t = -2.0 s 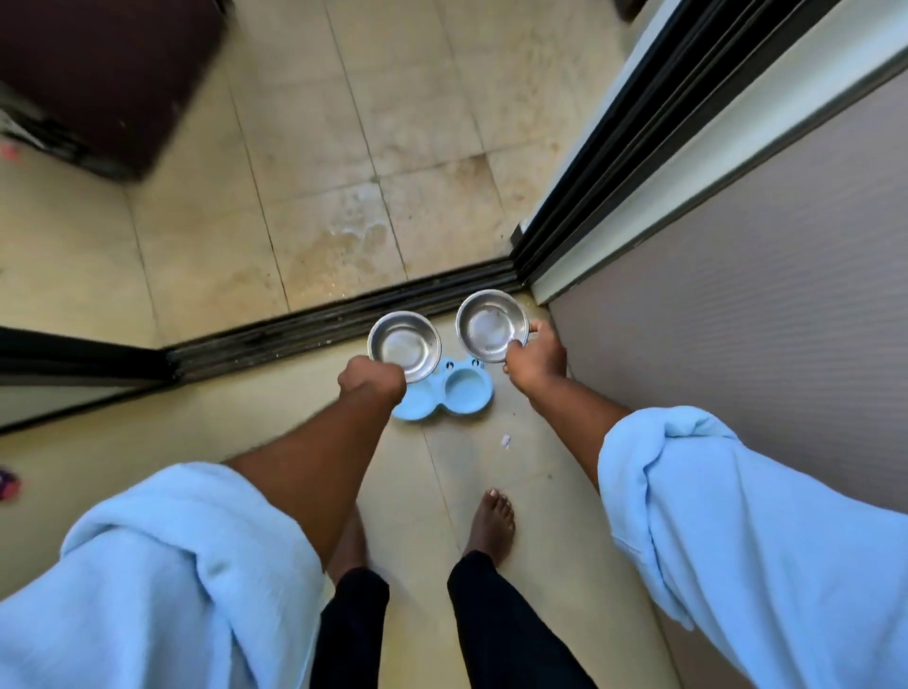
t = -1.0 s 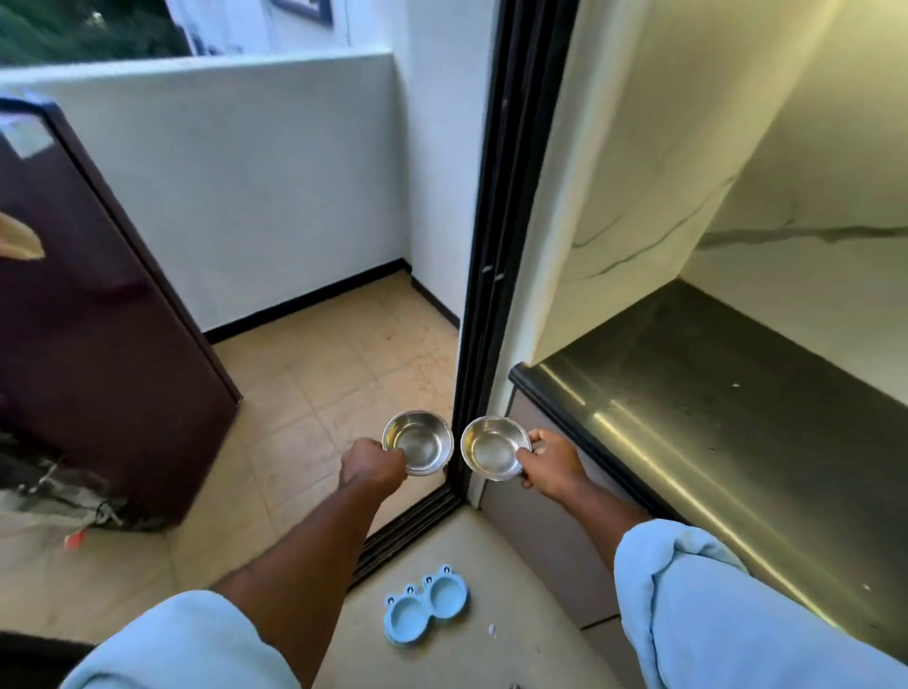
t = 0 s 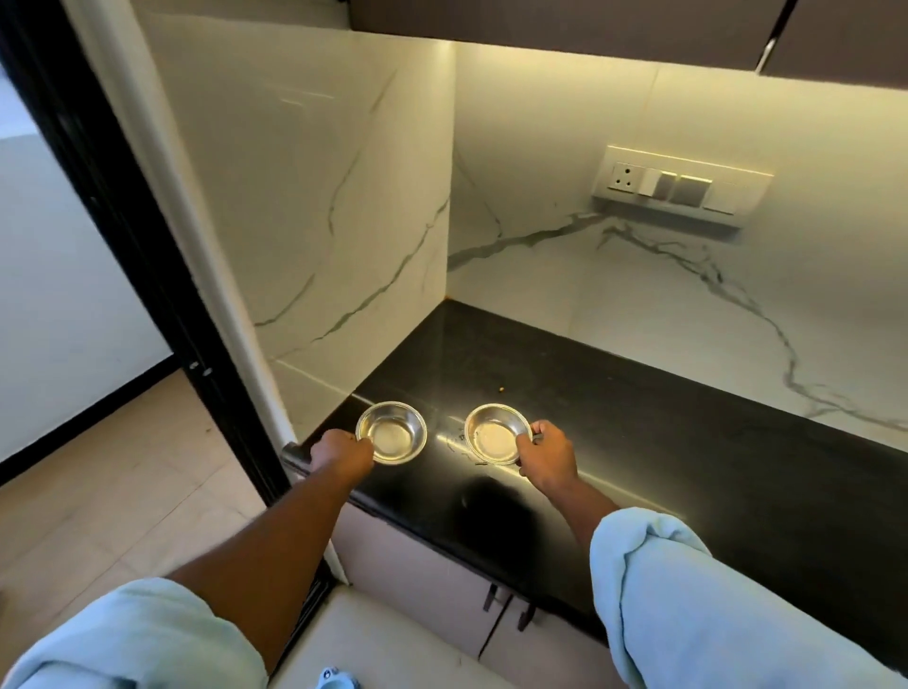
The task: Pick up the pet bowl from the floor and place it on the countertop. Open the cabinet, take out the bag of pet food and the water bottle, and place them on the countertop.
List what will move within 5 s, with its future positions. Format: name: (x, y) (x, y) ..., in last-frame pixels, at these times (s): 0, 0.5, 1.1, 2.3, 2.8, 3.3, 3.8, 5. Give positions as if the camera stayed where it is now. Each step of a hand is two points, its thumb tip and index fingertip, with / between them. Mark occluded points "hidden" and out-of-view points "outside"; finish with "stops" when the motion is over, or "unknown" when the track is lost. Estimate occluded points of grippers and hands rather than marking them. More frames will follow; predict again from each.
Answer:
steel pet bowl: (392, 432) (424, 419) (426, 422) (448, 427) stops
brown cabinet door with instruction sheet: (844, 40) (844, 40) (844, 40) (844, 40) outside outside outside hidden
left hand: (364, 448)/(364, 457) (404, 428)/(397, 435) (410, 431)/(399, 441) (642, 186)/(629, 131) (677, 169)/(693, 55) (690, 246)/(698, 156) (777, 304)/(787, 167) outside
right hand: (521, 437)/(522, 442) (522, 439)/(522, 435) (513, 441)/(524, 437) (773, 117)/(764, 127) (855, 47)/(815, 65) outside/(884, 83) outside unknown

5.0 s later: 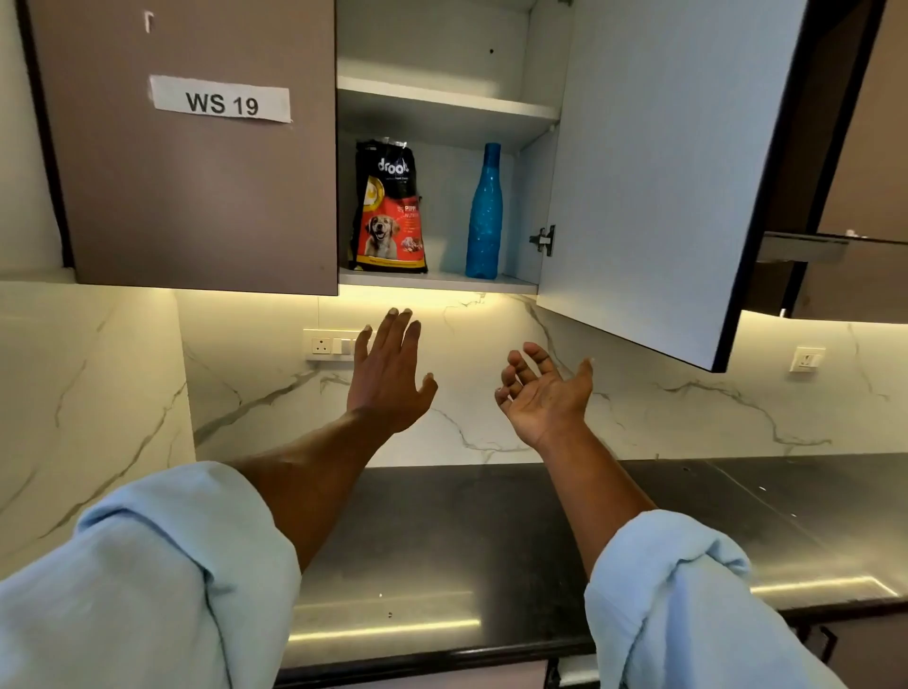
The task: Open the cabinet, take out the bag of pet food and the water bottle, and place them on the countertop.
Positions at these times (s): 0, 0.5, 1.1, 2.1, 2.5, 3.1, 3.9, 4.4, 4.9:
black and red pet food bag: (389, 206) (389, 206) (389, 206) (388, 203) (398, 201) (399, 196) (371, 326) (359, 412) (339, 437)
red plastic scoop bowl: hidden hidden hidden hidden hidden hidden hidden (373, 413) (344, 462)
left hand: (434, 369)/(413, 318) (376, 322)/(358, 287) (377, 275)/(368, 266) (378, 239)/(350, 222) (404, 239)/(361, 229) (407, 248)/(387, 231) (382, 378)/(366, 357) (352, 489)/(344, 464) (321, 528)/(315, 507)
right hand: (577, 355)/(517, 346) (464, 310)/(431, 321) (424, 261)/(414, 276) (395, 262)/(419, 237) (403, 259)/(423, 240) (405, 264)/(429, 233) (381, 391)/(411, 359) (373, 494)/(387, 463) (363, 523)/(367, 492)

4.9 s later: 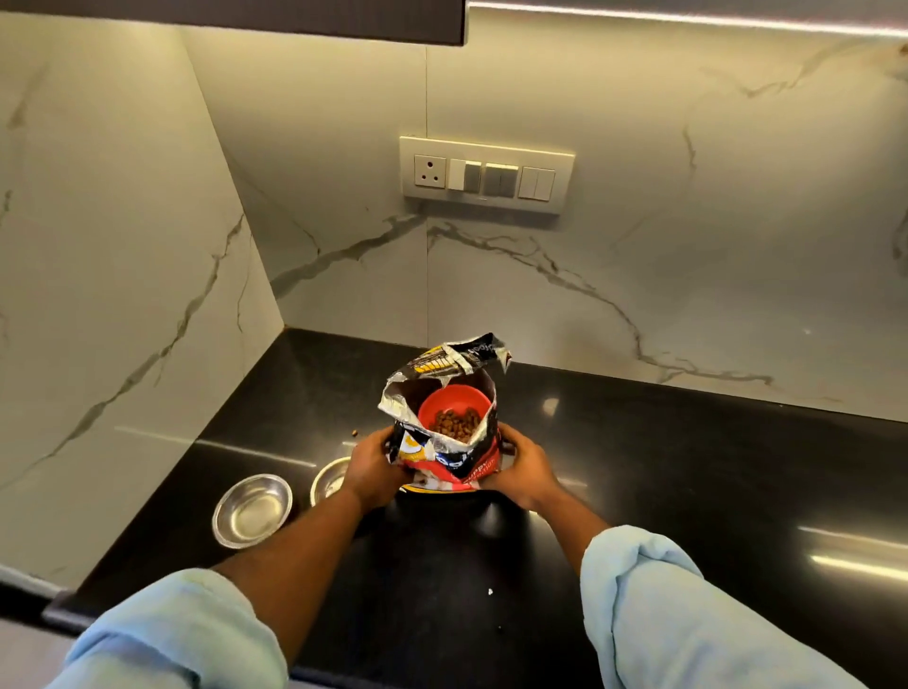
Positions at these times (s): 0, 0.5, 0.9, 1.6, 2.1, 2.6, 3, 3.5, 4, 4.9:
blue water bottle: outside outside outside outside outside outside outside outside outside (626, 316)
left hand: (417, 481)/(411, 444) (407, 474)/(396, 425) (366, 402)/(376, 380) (567, 98)/(534, 141) outside outside outside outside outside (537, 402)/(524, 383)
right hand: (477, 488)/(487, 432) (488, 495)/(508, 432) (513, 420)/(523, 402) (621, 203)/(618, 192) outside/(798, 6) outside outside outside outside (564, 407)/(621, 342)

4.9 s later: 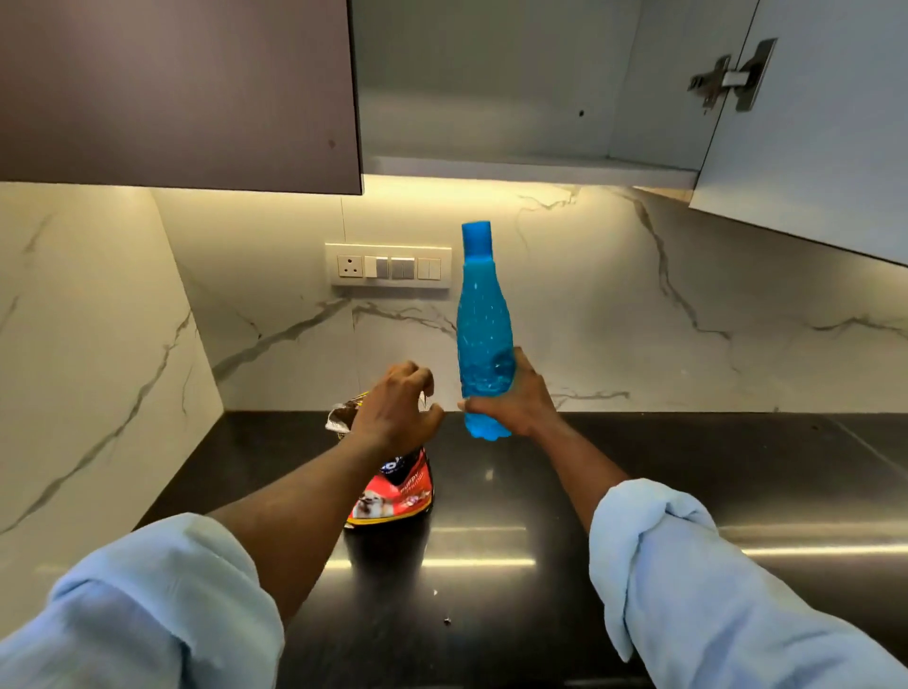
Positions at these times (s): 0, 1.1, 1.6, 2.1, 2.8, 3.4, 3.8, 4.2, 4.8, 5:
brown cabinet door with instruction sheet: (816, 121) (816, 121) (816, 121) (816, 121) (816, 121) outside outside (709, 1) (570, 2) (568, 17)
blue water bottle: (484, 335) (456, 451) stops
left hand: (441, 404)/(431, 394) (420, 438)/(410, 432) (423, 438)/(413, 431) (413, 470)/(410, 443) (490, 428)/(475, 404) (555, 430)/(538, 408) (583, 387)/(554, 375) (602, 344)/(531, 317) (480, 190)/(482, 251) (462, 191)/(476, 261)
right hand: (458, 402)/(490, 357) (436, 499)/(458, 460) (439, 504)/(469, 460) (471, 483)/(483, 468) (617, 382)/(593, 386) outside/(900, 243) (818, 260)/(821, 245) (734, 233)/(687, 218) (563, 197)/(542, 211) (546, 190)/(533, 226)

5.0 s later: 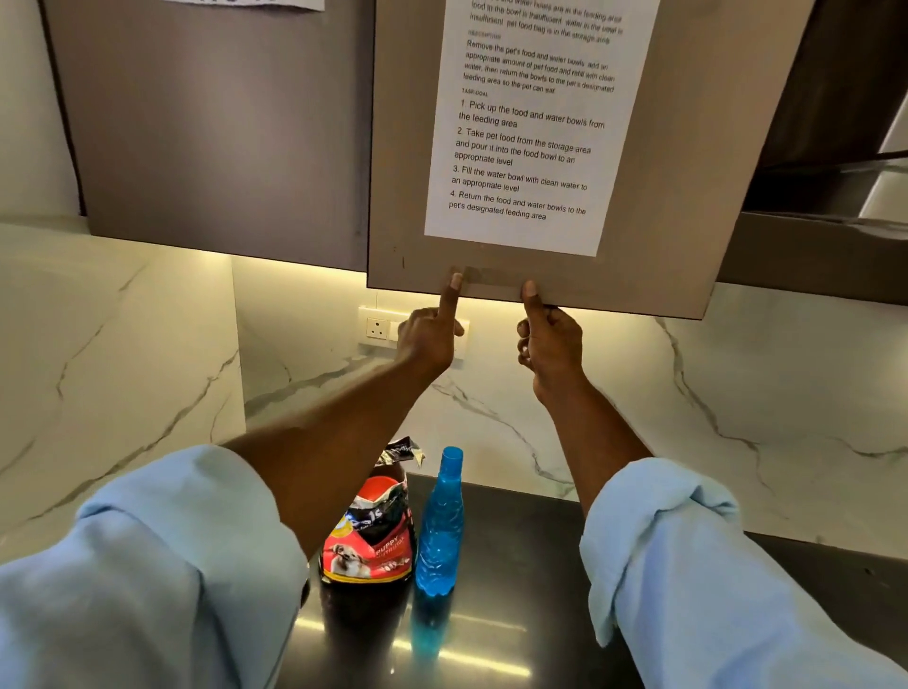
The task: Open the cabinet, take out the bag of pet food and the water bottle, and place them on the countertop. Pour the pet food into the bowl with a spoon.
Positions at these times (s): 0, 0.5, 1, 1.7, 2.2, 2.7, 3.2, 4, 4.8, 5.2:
brown cabinet door with instruction sheet: (567, 149) (563, 166) (449, 242) stops
red plastic scoop bowl: (377, 490) (377, 490) (377, 490) hidden hidden (360, 492) (359, 474) (361, 481) (377, 462) (361, 425)
left hand: (454, 279)/(466, 338) (458, 272)/(464, 329) (410, 322)/(409, 352) (334, 467)/(317, 473) (327, 480)/(320, 490) (330, 479)/(324, 493) (325, 460)/(316, 485) (326, 463)/(341, 497) (324, 456)/(331, 484) (306, 457)/(313, 487)
right hand: (530, 285)/(520, 314) (523, 281)/(510, 312) (463, 326)/(458, 344) (348, 494)/(350, 490) (367, 506)/(376, 478) (360, 496)/(373, 484) (348, 482)/(366, 457) (369, 459)/(377, 482) (412, 430)/(406, 459) (400, 398)/(393, 421)

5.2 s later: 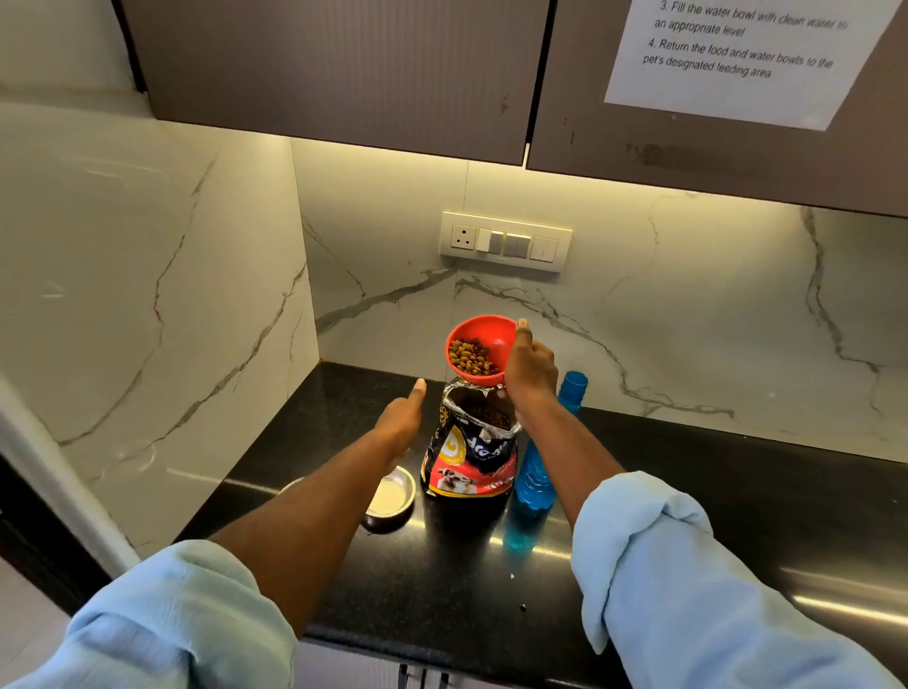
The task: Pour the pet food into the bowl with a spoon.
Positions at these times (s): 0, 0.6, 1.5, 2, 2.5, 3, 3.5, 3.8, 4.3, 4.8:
red plastic scoop bowl: (481, 349) (358, 374) (317, 474) (313, 476) (309, 470) (314, 470) (301, 477) (302, 485) (291, 492) (314, 475)
left hand: (420, 382)/(423, 411) (303, 415)/(300, 442) (271, 521)/(274, 526) (276, 533)/(278, 528) (280, 537)/(277, 530) (276, 535)/(275, 533) (276, 537)/(275, 533) (277, 536)/(276, 534) (278, 538)/(275, 537) (272, 528)/(273, 530)
right hand: (526, 321)/(509, 345) (392, 342)/(385, 367) (321, 446)/(334, 447) (308, 461)/(327, 444) (300, 467)/(318, 441) (305, 465)/(322, 437) (292, 468)/(311, 442) (293, 478)/(311, 453) (283, 497)/(298, 464) (310, 471)/(326, 451)

